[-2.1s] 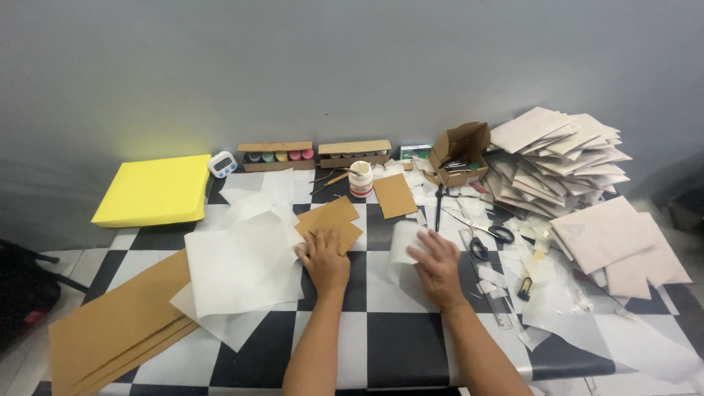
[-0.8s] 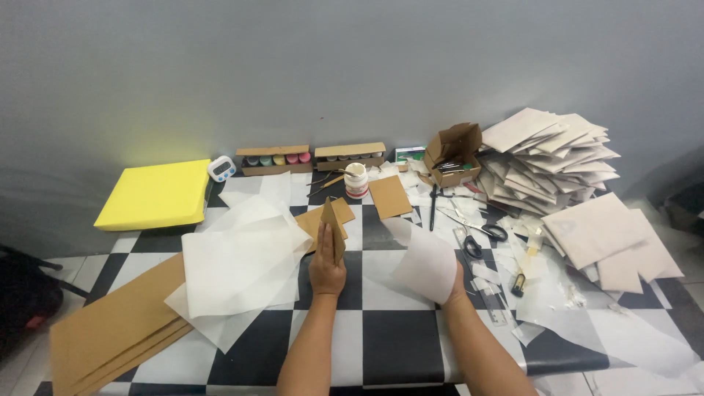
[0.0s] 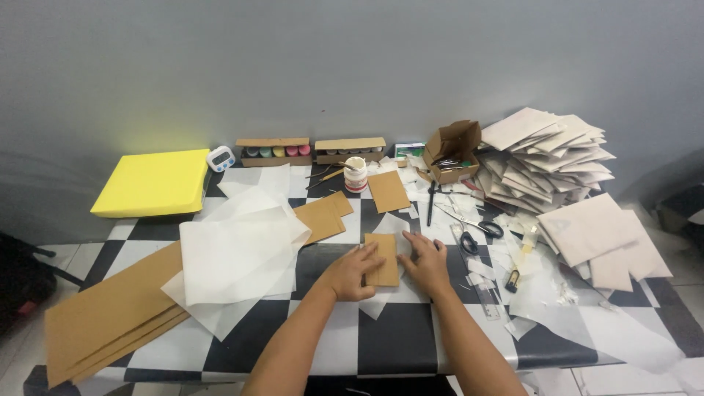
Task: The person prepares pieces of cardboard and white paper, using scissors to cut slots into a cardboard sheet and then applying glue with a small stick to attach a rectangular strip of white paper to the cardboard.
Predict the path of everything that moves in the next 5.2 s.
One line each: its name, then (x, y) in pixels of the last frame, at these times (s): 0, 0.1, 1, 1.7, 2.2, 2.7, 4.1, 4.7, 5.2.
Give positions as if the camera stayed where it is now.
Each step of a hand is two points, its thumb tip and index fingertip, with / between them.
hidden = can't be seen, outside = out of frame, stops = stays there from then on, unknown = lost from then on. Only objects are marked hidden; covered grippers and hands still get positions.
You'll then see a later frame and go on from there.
small brown cardboard piece: (381, 260) (382, 262) (384, 270) (391, 251) (392, 250) (394, 249) (390, 248) (390, 250) (384, 256)
translucent white paper strip: (386, 266) (387, 268) (387, 274) (393, 256) (394, 255) (395, 254) (390, 253) (393, 254) (386, 260)
left hand: (371, 293)/(384, 260) (382, 292)/(382, 260) (380, 271)/(383, 246) (400, 265)/(384, 233) (404, 265)/(384, 237) (405, 262)/(385, 235) (406, 267)/(402, 236) (396, 262)/(402, 238) (395, 273)/(397, 249)
right hand: (402, 256)/(404, 233) (404, 257)/(405, 228) (405, 258)/(405, 229) (415, 254)/(413, 251) (414, 251)/(419, 243) (413, 245)/(416, 247) (408, 295)/(402, 271) (414, 245)/(407, 240) (395, 251)/(401, 235)

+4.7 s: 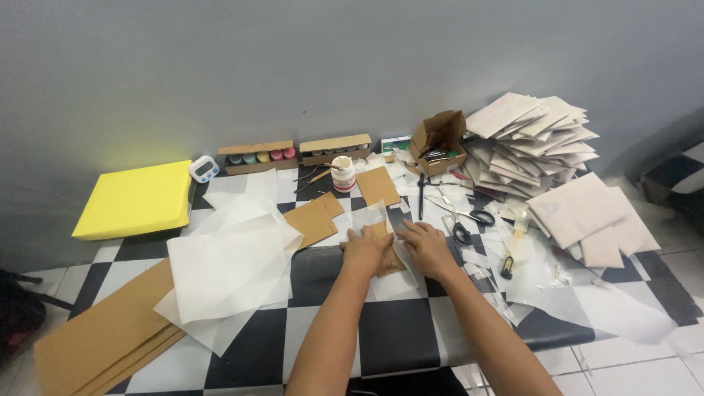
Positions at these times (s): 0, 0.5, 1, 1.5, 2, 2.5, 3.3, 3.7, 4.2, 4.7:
left hand: (389, 260)/(392, 236) (388, 272)/(389, 247) (384, 276)/(385, 253) (385, 274)/(389, 249) (388, 277)/(387, 252) (384, 273)/(385, 250) (387, 275)/(389, 245) (366, 265)/(349, 245) (345, 256)/(343, 240) (366, 275)/(344, 248)
right hand: (405, 241)/(398, 237) (387, 249)/(391, 232) (384, 237)/(390, 222) (382, 227)/(391, 210) (376, 257)/(387, 234) (374, 232)/(387, 210) (392, 269)/(388, 259) (365, 278)/(386, 258) (389, 268)/(389, 252) (385, 273)/(380, 252)

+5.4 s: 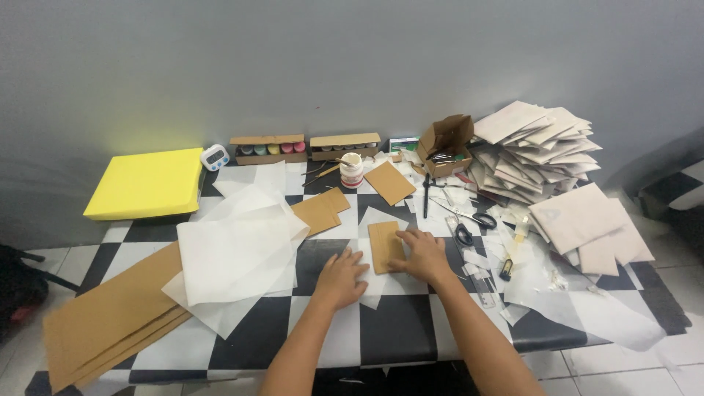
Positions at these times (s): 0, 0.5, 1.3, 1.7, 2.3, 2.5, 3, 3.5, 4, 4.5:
small brown cardboard piece: (386, 247) (392, 233) (388, 239) stops
left hand: (365, 283)/(370, 266) (388, 278)/(382, 260) (383, 273)/(365, 250) (380, 266)/(363, 257) (378, 271)/(363, 253) (378, 270)/(363, 252) (380, 264)/(380, 259) (375, 258)/(362, 238) (393, 268)/(377, 230) (392, 277)/(374, 221)
right hand: (386, 262)/(398, 234) (393, 253)/(407, 232) (385, 255)/(396, 244) (387, 258)/(397, 246) stops

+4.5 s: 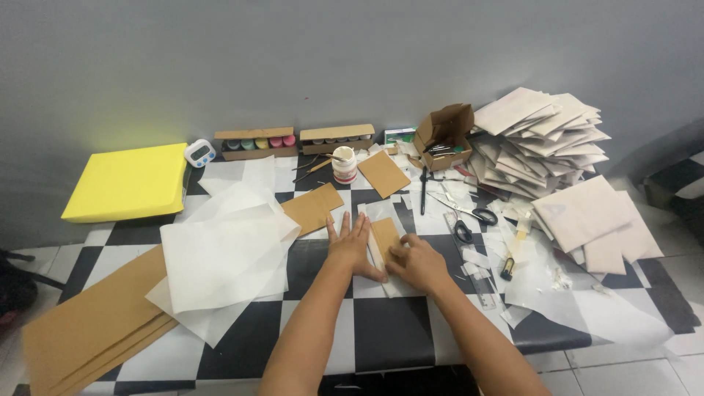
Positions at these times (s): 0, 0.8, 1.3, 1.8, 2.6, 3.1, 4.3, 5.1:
left hand: (386, 279)/(367, 219) (383, 251)/(366, 215) (382, 249)/(365, 209) (380, 250)/(363, 206) (387, 252)/(376, 232) (388, 254)/(375, 233) (387, 266)/(377, 237) (370, 279)/(376, 238)
right hand: (387, 266)/(391, 250) (379, 262)/(376, 259) (382, 276)/(379, 265) (386, 293)/(382, 283) (382, 289)/(379, 280) (401, 251)/(411, 239) (394, 285)/(390, 262) (394, 251)/(404, 224)

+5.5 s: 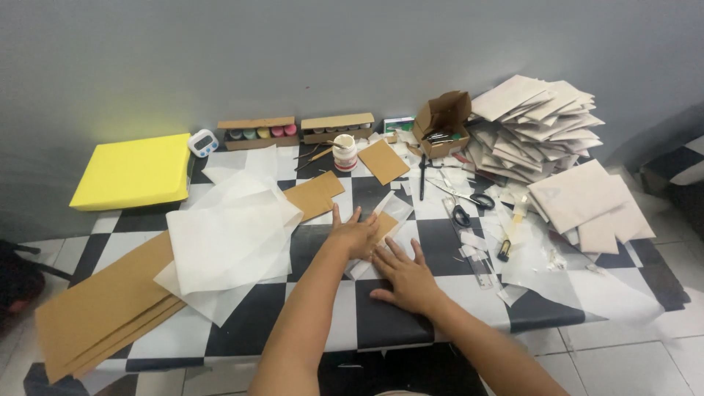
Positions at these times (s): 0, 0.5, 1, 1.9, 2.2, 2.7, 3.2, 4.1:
small brown cardboard piece: (377, 231) (379, 229) (377, 231) (369, 230) (367, 226) (366, 224) (356, 230) (377, 227)
translucent white paper strip: (378, 234) (382, 232) (378, 234) (370, 235) (368, 229) (365, 228) (358, 231) (372, 229)
left hand: (372, 255)/(380, 221) (367, 257)/(380, 224) (370, 257)/(383, 224) (366, 256)/(379, 223) (347, 240)/(369, 219) (386, 227)/(355, 215) (367, 237)/(331, 226) (377, 230)/(374, 217)
right hand: (368, 296)/(373, 259) (367, 304)/(365, 263) (367, 237)/(367, 212) (365, 240)/(362, 210) (373, 235)/(372, 215) (379, 233)/(374, 215) (372, 231)/(373, 214) (399, 220)/(397, 205)

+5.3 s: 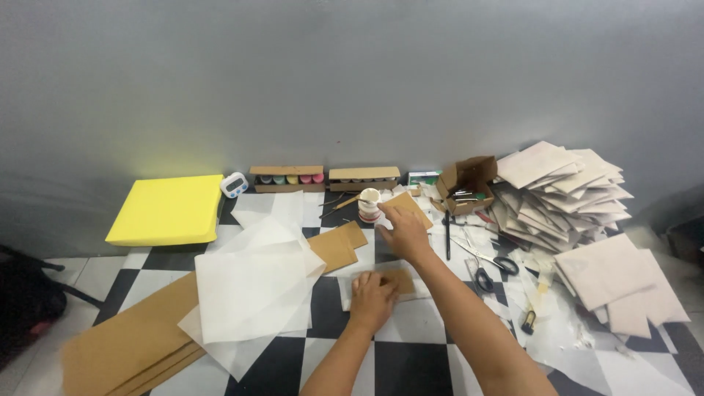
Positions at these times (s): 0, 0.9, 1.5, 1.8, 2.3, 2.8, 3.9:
small brown cardboard piece: (391, 283) (389, 288) (389, 288) (389, 288) (390, 287) (387, 286) (392, 305)
translucent white paper strip: (386, 287) (391, 293) (391, 293) (391, 293) (393, 291) (390, 291) (396, 311)
white glue jar: (370, 206) (388, 231) (388, 231) (380, 219) stops
small glue applicator stick: (364, 199) (395, 240) (404, 238) (416, 238) (428, 246) (420, 255) (397, 269)
left hand: (394, 293)/(397, 285) (392, 240)/(388, 218) (391, 241)/(386, 218) (386, 233)/(368, 208) (384, 282)/(382, 284) (401, 316)/(397, 301) (383, 316)/(373, 318)
right hand: (378, 226)/(379, 206) (395, 240)/(394, 239) (426, 235)/(424, 236) (438, 235)/(441, 235) (440, 262)/(446, 258) (434, 266)/(432, 257) (418, 282)/(415, 275)

